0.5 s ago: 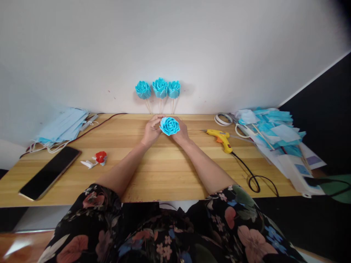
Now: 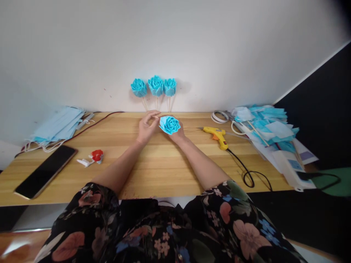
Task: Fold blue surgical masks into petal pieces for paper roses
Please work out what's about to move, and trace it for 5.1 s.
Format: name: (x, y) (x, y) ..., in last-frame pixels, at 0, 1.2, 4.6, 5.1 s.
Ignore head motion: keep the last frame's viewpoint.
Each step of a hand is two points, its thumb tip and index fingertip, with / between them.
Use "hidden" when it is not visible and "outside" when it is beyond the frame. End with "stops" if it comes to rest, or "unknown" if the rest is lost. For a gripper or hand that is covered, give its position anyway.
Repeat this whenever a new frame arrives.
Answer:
blue handmade rose on a stick: (169, 125) (172, 126) (168, 108) (170, 109)

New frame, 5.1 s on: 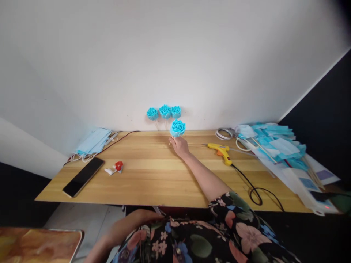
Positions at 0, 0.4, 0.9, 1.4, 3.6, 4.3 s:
blue handmade rose on a stick: (178, 129) (179, 126) (169, 124) (164, 131) (165, 137) (167, 139)
left hand: (154, 227)/(169, 214) (163, 146)/(166, 141) (172, 133)/(170, 133) (165, 134)/(164, 135) (166, 136)/(164, 135) (167, 137)/(166, 136)
right hand: (170, 138)/(170, 140) (171, 138)/(171, 141) (171, 139)/(170, 141) (177, 137)/(172, 137) (165, 146)/(168, 125) (161, 148)/(165, 128)

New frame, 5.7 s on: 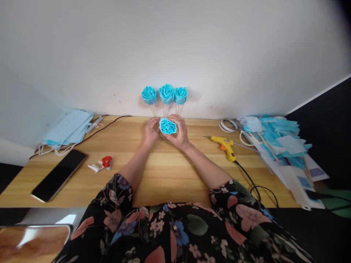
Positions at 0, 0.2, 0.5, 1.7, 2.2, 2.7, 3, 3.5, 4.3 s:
blue handmade rose on a stick: (168, 126) (167, 128) (165, 126) (170, 122) (165, 126) (163, 126) (162, 125) (164, 120) (166, 124)
left hand: (162, 125)/(163, 122) (162, 125)/(163, 124) (161, 124)/(161, 123) (152, 118)/(154, 115) (162, 126)/(161, 124) (159, 127)/(159, 126) (155, 126)/(155, 127) (149, 119)/(151, 119) (161, 127)/(161, 125)
right hand: (163, 133)/(168, 119) (162, 137)/(168, 120) (168, 136)/(166, 118) (168, 128)/(163, 127) (165, 129)/(163, 130) (168, 125)/(165, 126) (168, 125)/(164, 125) stops

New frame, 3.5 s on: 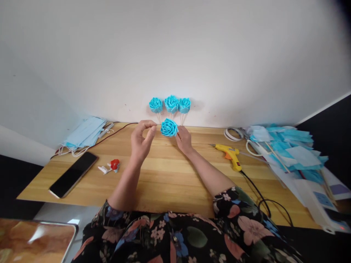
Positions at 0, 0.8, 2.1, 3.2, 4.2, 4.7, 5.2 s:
left hand: (154, 126)/(156, 127) (165, 133)/(165, 132) (164, 131)/(163, 127) (163, 135)/(160, 121) (164, 132)/(166, 133) (165, 135)/(166, 135) (167, 134)/(168, 132)

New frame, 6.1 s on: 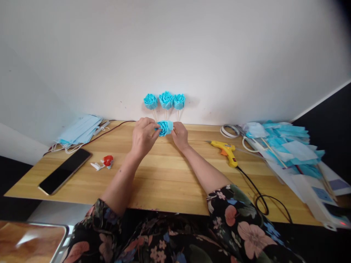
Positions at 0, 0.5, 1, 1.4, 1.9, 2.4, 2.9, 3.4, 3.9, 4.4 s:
left hand: (160, 128)/(160, 128) (163, 130)/(163, 127) (154, 124)/(157, 130) (161, 128)/(161, 127) (161, 128)/(162, 129) (157, 127)/(160, 127) (164, 130)/(165, 129) (162, 128)/(162, 128) (162, 127)/(162, 127) (153, 157)/(156, 156)

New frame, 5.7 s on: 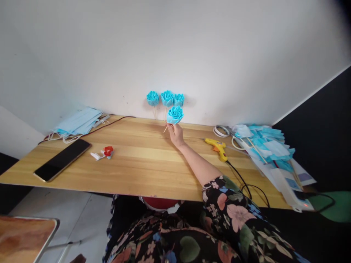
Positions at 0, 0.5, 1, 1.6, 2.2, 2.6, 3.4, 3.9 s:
blue handmade rose on a stick: (175, 115) (170, 124) (170, 127) (168, 130) (158, 123) (154, 116) (158, 132) (160, 125)
right hand: (168, 125)/(164, 125) (166, 127)/(163, 126) (166, 127)/(163, 123) (162, 129)/(162, 126) (164, 126)/(161, 125) (162, 127)/(159, 127) (160, 130)/(158, 132) (163, 128)/(160, 130)

